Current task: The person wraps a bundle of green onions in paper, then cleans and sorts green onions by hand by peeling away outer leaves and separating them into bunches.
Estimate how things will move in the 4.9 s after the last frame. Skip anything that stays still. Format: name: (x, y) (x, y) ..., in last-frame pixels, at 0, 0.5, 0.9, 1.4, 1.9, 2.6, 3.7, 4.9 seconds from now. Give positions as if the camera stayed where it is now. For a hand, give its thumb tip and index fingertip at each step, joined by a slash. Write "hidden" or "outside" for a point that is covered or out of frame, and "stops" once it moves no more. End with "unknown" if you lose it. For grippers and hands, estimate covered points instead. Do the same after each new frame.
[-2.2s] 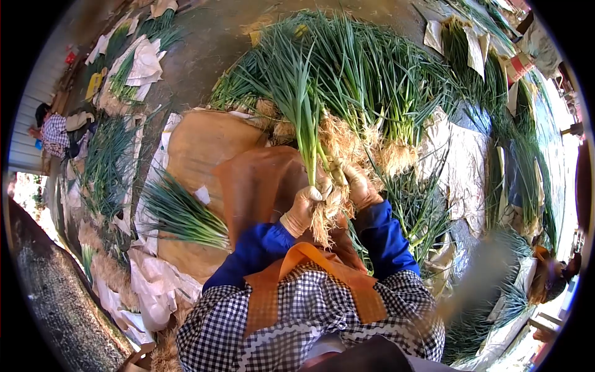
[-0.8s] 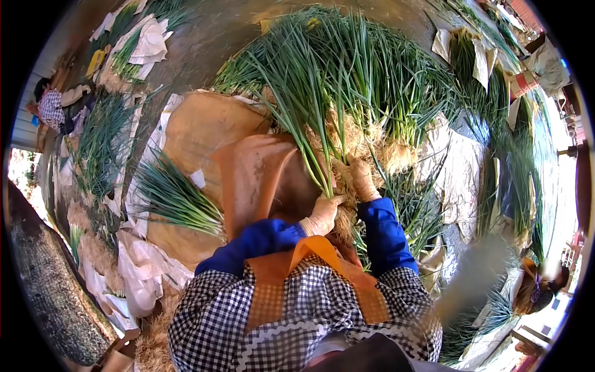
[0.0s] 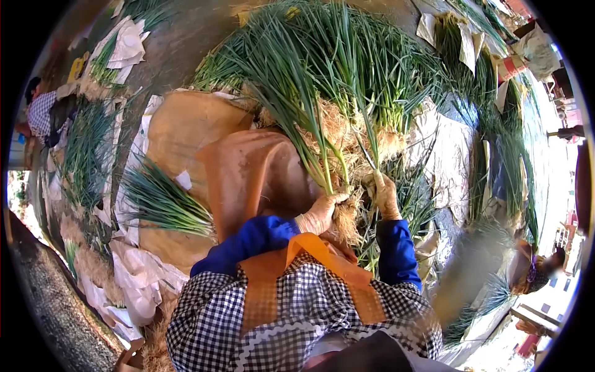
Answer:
bunch of green onions with roots: (311, 144) (318, 147) (311, 143) (305, 142) (306, 143) (310, 145) (313, 140) (317, 120)
left hand: (346, 193)/(349, 190) (350, 196)/(355, 194) (346, 192)/(349, 190) (344, 191)/(346, 189) (341, 187)/(345, 185) (346, 194)/(351, 197) (343, 182)/(349, 187) (345, 164)/(349, 165)
right hand: (377, 170)/(366, 175) (356, 164)/(348, 166) (356, 159)/(364, 165) (327, 166)/(331, 160) (350, 183)/(349, 186) (370, 207)/(366, 211) (357, 201)/(359, 191) (398, 225)/(401, 217)

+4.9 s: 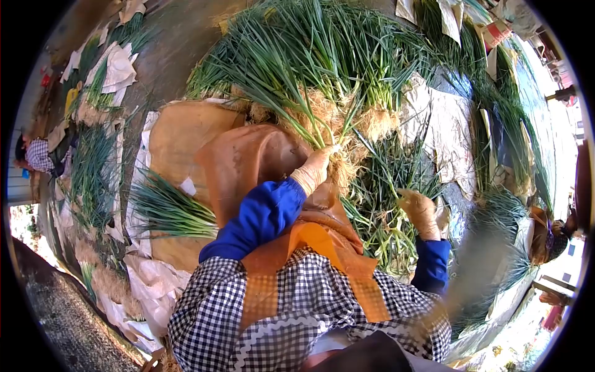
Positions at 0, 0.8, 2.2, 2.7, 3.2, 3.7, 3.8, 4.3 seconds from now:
bunch of green onions with roots: (302, 107) (300, 103) (274, 92) (261, 101) (201, 2) (310, 104) (317, 108) (319, 119)
left hand: (336, 145)/(340, 146) (334, 140)/(338, 142) (301, 151)/(310, 154) (265, 123)/(274, 112) (221, 6)/(228, 3) (342, 146)/(342, 147) (343, 153)/(343, 153) (340, 163)/(339, 157)
right hand: (400, 201)/(402, 192) (344, 177)/(337, 168) (347, 173)/(355, 181) (321, 147)/(314, 124) (348, 92)/(355, 90) (349, 164)/(353, 165) (348, 172)/(350, 170) (360, 144)/(354, 142)

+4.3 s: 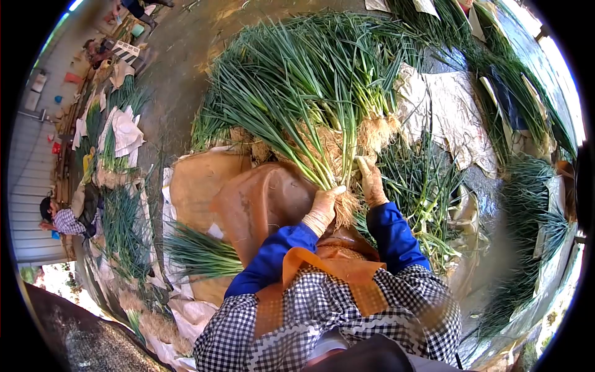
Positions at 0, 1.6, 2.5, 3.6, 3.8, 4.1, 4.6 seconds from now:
bunch of green onions with roots: (311, 149) (309, 144) (302, 148) (307, 149) (309, 149) (295, 146) (283, 135)
left hand: (342, 187)/(341, 181) (336, 187)/(340, 183) (333, 187)/(340, 186) (344, 191)/(345, 187) (347, 190)/(346, 183) (327, 183)/(329, 179) (303, 172)/(308, 161)
right hand: (357, 163)/(352, 162) (371, 181)/(364, 182) (349, 151)/(341, 159) (367, 204)/(376, 215) (375, 189)/(373, 185) (362, 161)/(359, 161) (373, 116)/(376, 116)

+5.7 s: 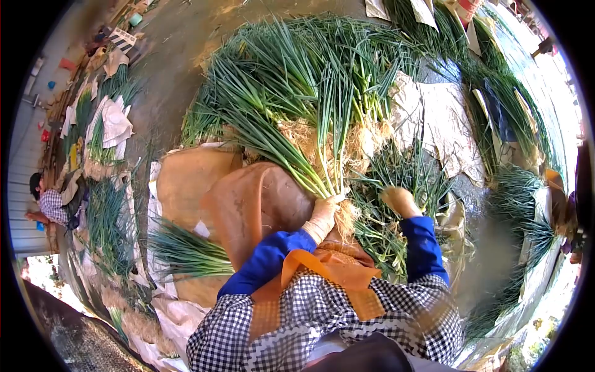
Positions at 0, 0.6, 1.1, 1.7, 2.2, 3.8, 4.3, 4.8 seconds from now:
bunch of green onions with roots: (302, 153) (283, 144) (307, 155) (307, 156) (307, 156) (294, 145) (289, 152) (291, 149)
left hand: (343, 196)/(344, 190) (326, 180)/(329, 176) (339, 194)/(339, 190) (336, 189)/(337, 187) (331, 190)/(337, 187) (337, 191)/(340, 186) (339, 194)/(336, 188) (331, 190)/(337, 182)
right hand: (383, 193)/(384, 192) (353, 148)/(355, 151) (351, 150)/(342, 159) (350, 179)/(345, 185) (348, 158)/(344, 162) (354, 196)/(349, 192) (342, 169)/(349, 177) (351, 166)/(342, 163)

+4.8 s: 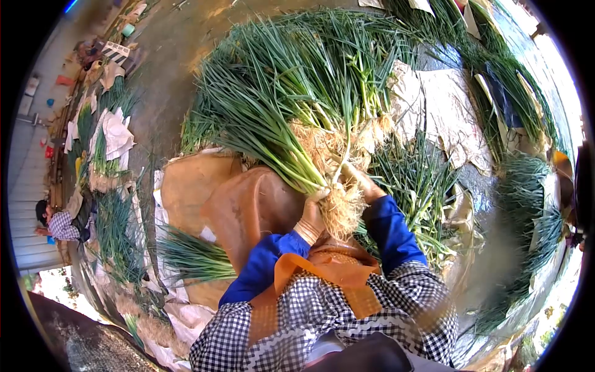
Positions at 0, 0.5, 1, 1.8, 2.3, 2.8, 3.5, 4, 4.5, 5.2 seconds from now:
bunch of green onions with roots: (284, 153) (278, 144) (269, 142) (285, 157) (285, 161) (284, 164) (281, 151) (280, 146) (299, 161) (305, 160)
left hand: (328, 194)/(334, 184) (308, 186)/(318, 179) (321, 175)/(322, 164) (336, 194)/(338, 190) (332, 195)/(334, 191) (330, 199)/(334, 191) (316, 187)/(331, 181) (319, 182)/(331, 170) (339, 200)/(343, 195) (334, 198)/(340, 191)
right hand: (348, 167)/(339, 163) (383, 171)/(383, 183) (357, 124)/(358, 126) (408, 180)/(404, 189) (411, 196)/(409, 202) (342, 149)/(342, 159) (402, 196)/(406, 201) (358, 129)/(361, 131) (355, 172)/(360, 179) (350, 189)/(352, 194)

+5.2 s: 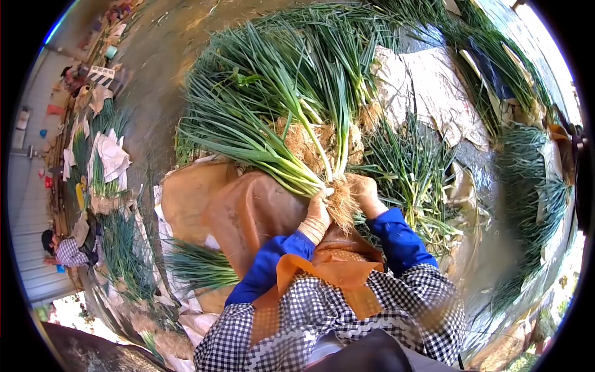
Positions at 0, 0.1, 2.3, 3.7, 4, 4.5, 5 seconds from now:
bunch of green onions with roots: (296, 156) (294, 157) (280, 165) (263, 154) (256, 140) (259, 137) (252, 147)
left hand: (329, 191)/(334, 183) (325, 188)/(331, 180) (317, 203)/(326, 191) (274, 151)/(282, 147) (273, 132)/(278, 134) (277, 118)/(283, 120) (266, 126)/(274, 127)
right hand: (343, 180)/(347, 185) (377, 188)/(380, 198) (374, 169)/(373, 160) (351, 179)/(336, 168) (442, 184)/(441, 176) (372, 154)/(366, 160) (336, 154)/(330, 160)

